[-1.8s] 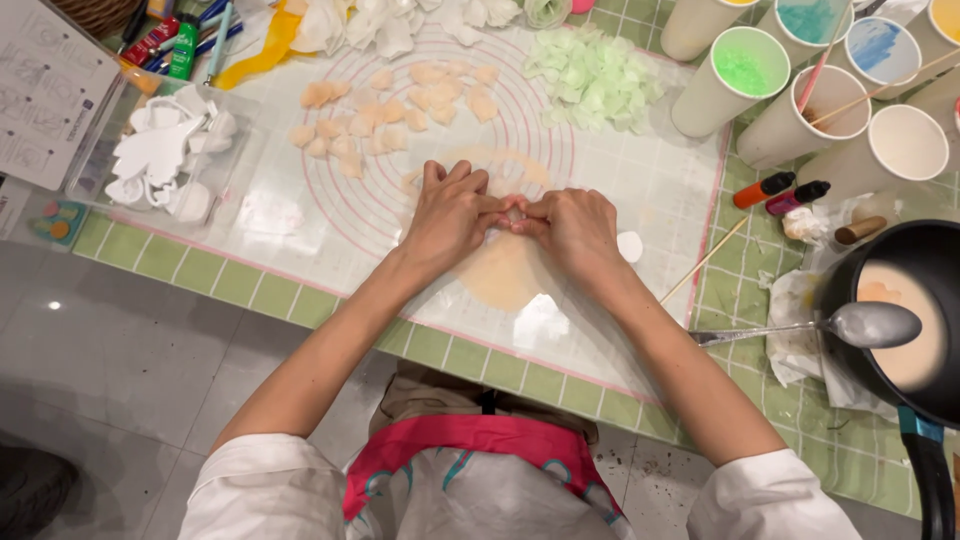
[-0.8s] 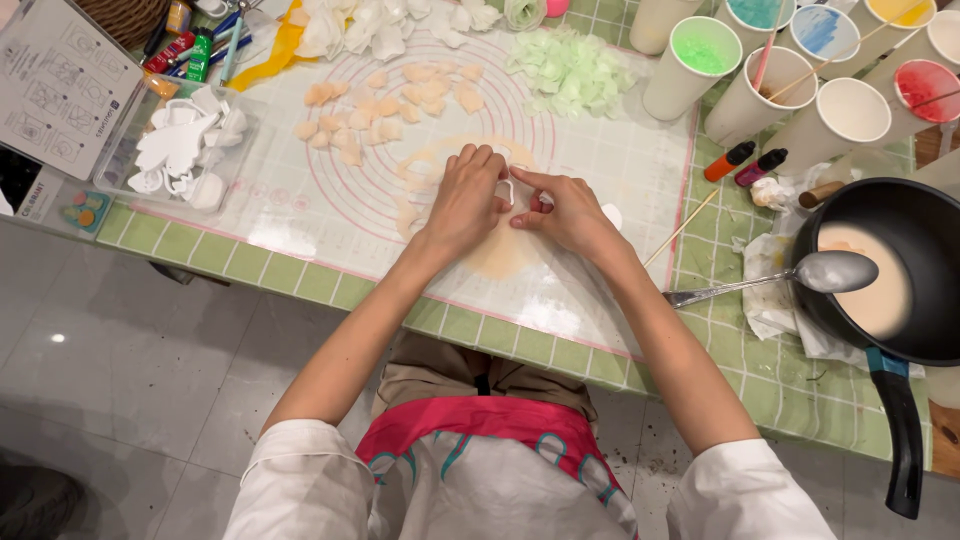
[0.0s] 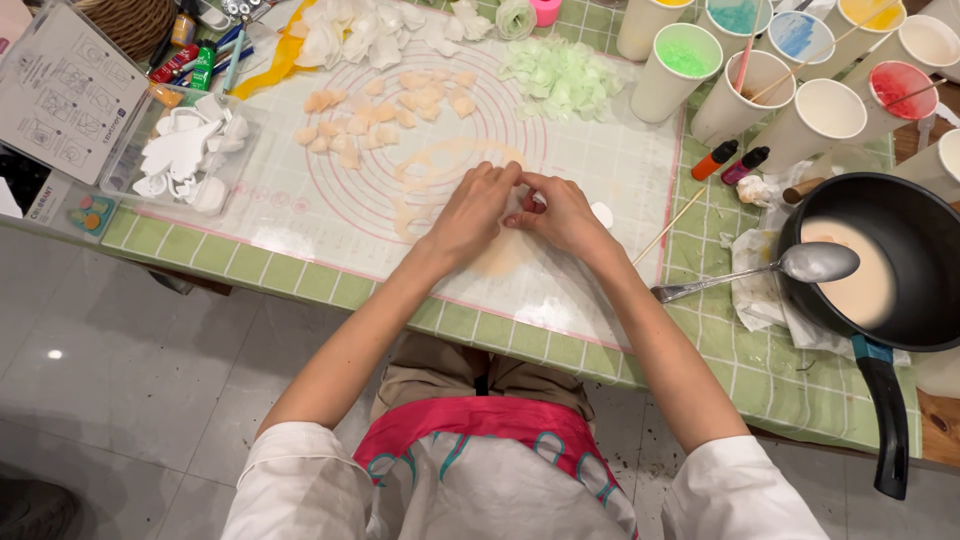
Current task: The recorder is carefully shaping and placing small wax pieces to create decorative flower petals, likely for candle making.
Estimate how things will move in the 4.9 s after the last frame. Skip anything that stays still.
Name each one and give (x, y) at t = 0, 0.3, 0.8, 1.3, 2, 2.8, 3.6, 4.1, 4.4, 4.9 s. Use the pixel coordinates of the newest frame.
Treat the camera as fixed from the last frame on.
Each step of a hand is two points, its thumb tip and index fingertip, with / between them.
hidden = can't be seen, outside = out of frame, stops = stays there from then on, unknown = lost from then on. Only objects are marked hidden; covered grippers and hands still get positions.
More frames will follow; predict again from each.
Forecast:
white petal-shaped outline cutter: hidden hidden (490, 198) (552, 172) (622, 134) (603, 128) (610, 131) stops
white petal veiner mold, lower half: hidden hidden (540, 202) hidden hidden (632, 196) (623, 175) (613, 178) (611, 176) (657, 156)
thin peach wax petal: hidden hidden hidden (546, 166) (591, 157) (610, 159) (606, 168) (612, 179) (611, 176) (655, 156)
left hand: (496, 211)/(512, 184) (495, 214)/(515, 185) (495, 198)/(500, 173) (548, 162)/(550, 144) (594, 154)/(596, 144) (580, 145)/(584, 136) (602, 161)/(598, 163) (613, 168)/(602, 166) (614, 161)/(605, 147) (603, 215)/(615, 188)
right hand: (503, 226)/(510, 191) (503, 226)/(512, 195) (506, 225)/(510, 179) (556, 181)/(554, 149) (600, 168)/(605, 144) (623, 164)/(614, 164) (649, 157)/(626, 157) (635, 162)/(616, 164) (629, 165)/(614, 159) (679, 155)/(667, 146)

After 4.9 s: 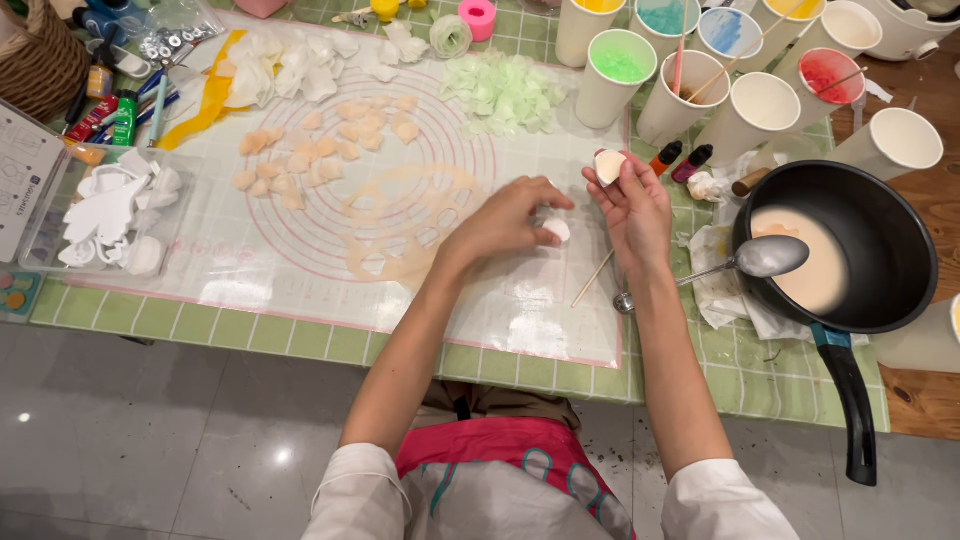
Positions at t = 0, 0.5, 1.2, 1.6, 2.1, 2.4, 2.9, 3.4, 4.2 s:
white petal veiner mold, upper half: (555, 229) (560, 172) (577, 177) (569, 183) (582, 169) (590, 169) (573, 182) (565, 170) (544, 250)
white petal veiner mold, lower half: (609, 166) (590, 172) (582, 172) (572, 188) (584, 167) (592, 163) (576, 177) (572, 167) (609, 174)
left hand: (560, 234)/(569, 205) (569, 190)/(569, 145) (582, 199)/(572, 134) (570, 185)/(579, 172) (587, 180)/(589, 147) (599, 191)/(589, 148) (585, 194)/(566, 192) (557, 168)/(571, 175) (555, 248)/(551, 232)
right hand: (631, 164)/(618, 155) (624, 167)/(602, 159) (599, 177)/(582, 153) (582, 191)/(578, 177) (599, 179)/(595, 158) (606, 181)/(606, 157) (592, 189)/(570, 165) (586, 180)/(573, 146) (633, 172)/(610, 160)

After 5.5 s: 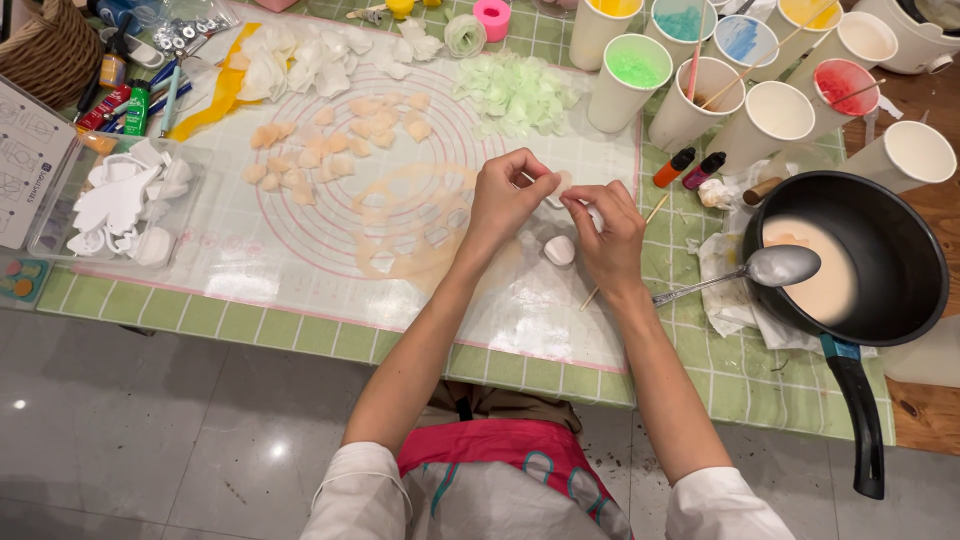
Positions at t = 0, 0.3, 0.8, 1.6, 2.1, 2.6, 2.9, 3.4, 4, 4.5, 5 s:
white petal-shaped outline cutter: (554, 198) (554, 198) (554, 198) (554, 198) (517, 206) (481, 214) (487, 216) (489, 217) (493, 218) (493, 220) (499, 212)
white petal veiner mold, lower half: (595, 219) (600, 209) (603, 218) (625, 209) (631, 209) (577, 214) (531, 215) hidden hidden hidden (536, 222)
left hand: (556, 178)/(546, 183) (557, 177)/(550, 182) (560, 176)/(553, 181) (440, 155)/(446, 139) (547, 197)/(563, 191) (476, 197)/(479, 188) (481, 202)/(485, 195) (481, 213)/(484, 207) (489, 224)/(484, 212) (487, 223)/(484, 210) (491, 228)/(500, 207)
right hand: (566, 201)/(569, 193) (574, 193)/(589, 175) (573, 194)/(575, 188) (609, 178)/(599, 171) (617, 176)/(603, 172) (545, 204)/(540, 196) (494, 230)/(498, 200) (493, 232)/(502, 214) (495, 234)/(500, 226) (502, 247)/(503, 209) (501, 252)/(508, 208)

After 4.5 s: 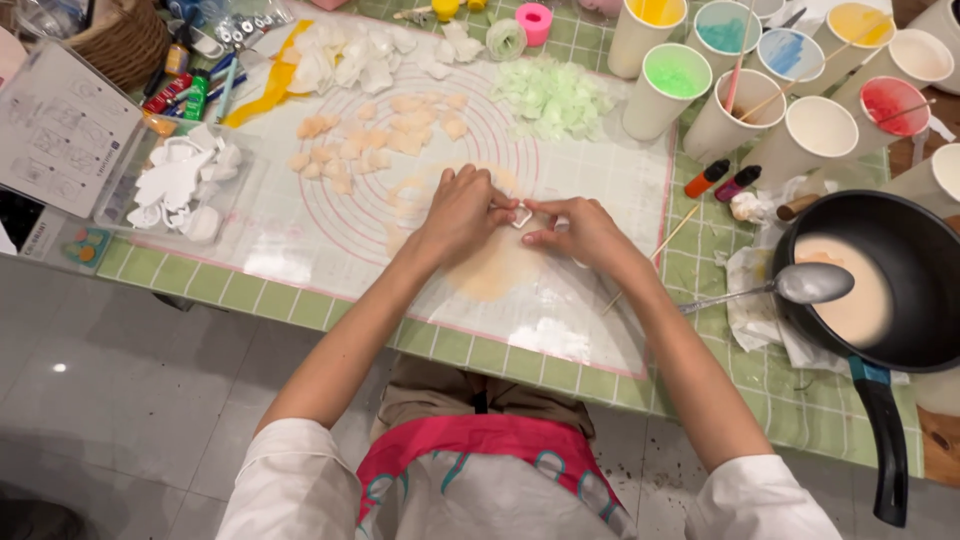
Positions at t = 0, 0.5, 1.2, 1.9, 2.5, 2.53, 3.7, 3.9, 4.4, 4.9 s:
white petal-shaped outline cutter: (519, 216) (525, 211) (523, 219) (519, 209) (515, 200) (515, 190) (575, 167) (564, 159) (573, 190) (573, 190)
white petal veiner mold, lower half: hidden (560, 221) (561, 221) (559, 223) (564, 224) (565, 224) (620, 204) (626, 209) (624, 210) (597, 203)
thin peach wax petal: hidden hidden hidden hidden hidden hidden (578, 183) (606, 174) (591, 179) (588, 199)
left hand: (512, 219)/(510, 207) (516, 224)/(526, 205) (518, 223)/(529, 197) (513, 225)/(519, 215) (515, 209)/(524, 197) (519, 203)/(523, 190) (568, 172)/(579, 164) (562, 164)/(573, 153) (585, 177)/(587, 176) (579, 186)/(579, 183)
right hand: (525, 244)/(528, 206) (524, 249)/(534, 206) (525, 251)/(535, 206) (521, 251)/(532, 206) (526, 250)/(537, 204) (527, 249)/(538, 202) (591, 186)/(583, 186) (615, 177)/(609, 176) (595, 188)/(589, 187) (625, 181)/(595, 190)

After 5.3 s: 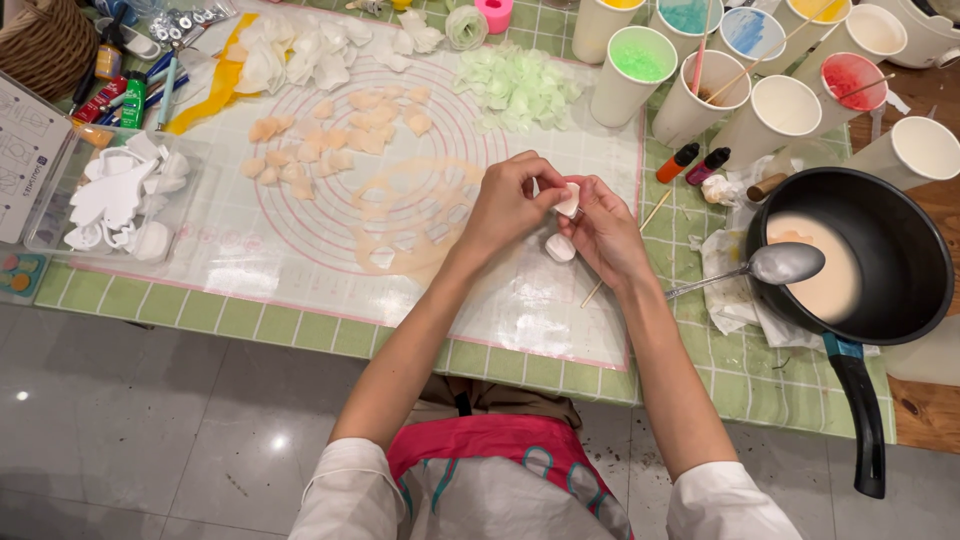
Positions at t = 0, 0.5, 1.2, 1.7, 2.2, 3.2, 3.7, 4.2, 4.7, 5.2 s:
white petal veiner mold, upper half: (559, 247) (559, 247) (567, 182) (568, 185) (578, 182) (580, 174) (568, 181) (557, 188) (561, 183) (566, 176)
white petal veiner mold, lower half: (569, 199) (582, 185) (582, 181) (577, 180) (580, 188) (581, 170) (572, 178) (562, 186) (566, 181) (572, 174)
thin peach wax petal: (567, 199) (580, 185) hidden hidden hidden hidden hidden hidden hidden hidden
left hand: (567, 194)/(560, 189) (568, 176)/(568, 163) (577, 206)/(561, 169) (588, 207)/(553, 180) (594, 207)/(591, 157) (581, 184)/(586, 159) (558, 180)/(569, 170) (560, 181)/(569, 185) (566, 181)/(572, 180) (565, 170)/(576, 168)
right hand: (590, 180)/(562, 181) (606, 176)/(583, 172) (605, 175)/(582, 167) (611, 175)/(574, 166) (586, 195)/(579, 173) (593, 186)/(582, 162) (570, 194)/(572, 167) (561, 199)/(565, 172) (569, 192)/(566, 168) (573, 186)/(565, 160)

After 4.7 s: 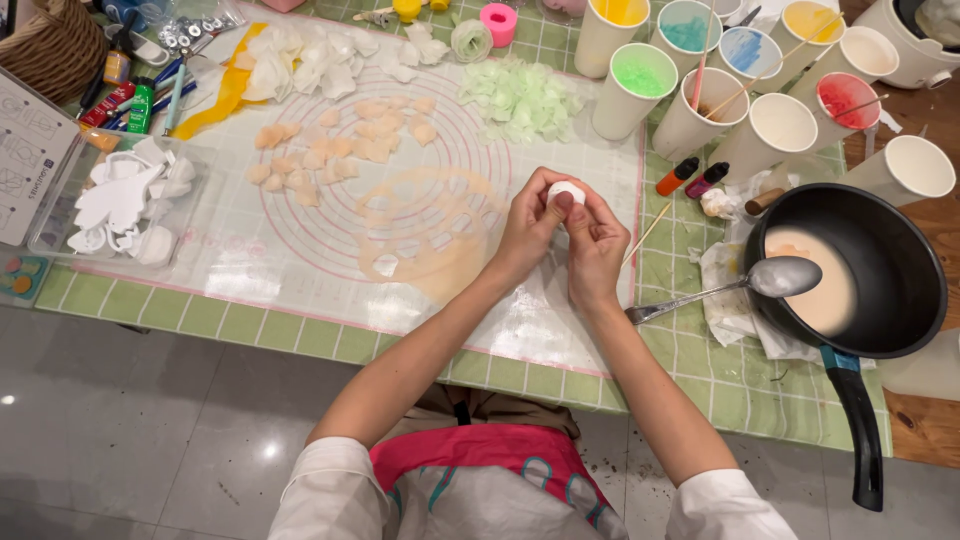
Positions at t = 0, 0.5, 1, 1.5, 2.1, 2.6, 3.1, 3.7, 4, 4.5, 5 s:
white petal veiner mold, upper half: (566, 193) (572, 187) (571, 204) (556, 243) stops
white petal veiner mold, lower half: (570, 192) (576, 186) (580, 199) (601, 187) (600, 188) (588, 226) (594, 224) (602, 221) (601, 221) (587, 220) (597, 218)
thin peach wax petal: hidden hidden hidden (600, 187) (574, 179) (559, 183) (562, 184) (568, 181) (567, 186) (289, 132) hidden
left hand: (570, 192)/(576, 191) (569, 181)/(580, 180) (570, 185)/(569, 180) (567, 192)/(567, 186) (568, 173)/(564, 171) (548, 175)/(542, 180) (550, 180)/(544, 185) (558, 178)/(550, 181) (559, 179)/(552, 180) (280, 129)/(270, 128) (247, 123)/(244, 118)
right hand: (573, 203)/(569, 180) (577, 197)/(569, 172) (593, 197)/(572, 178) (630, 182)/(602, 173) (626, 180)/(607, 164) (561, 205)/(563, 195) (566, 203)/(569, 194) (570, 200)/(577, 189) (571, 200)/(576, 191) (557, 204)/(560, 194) (569, 201)/(570, 196)

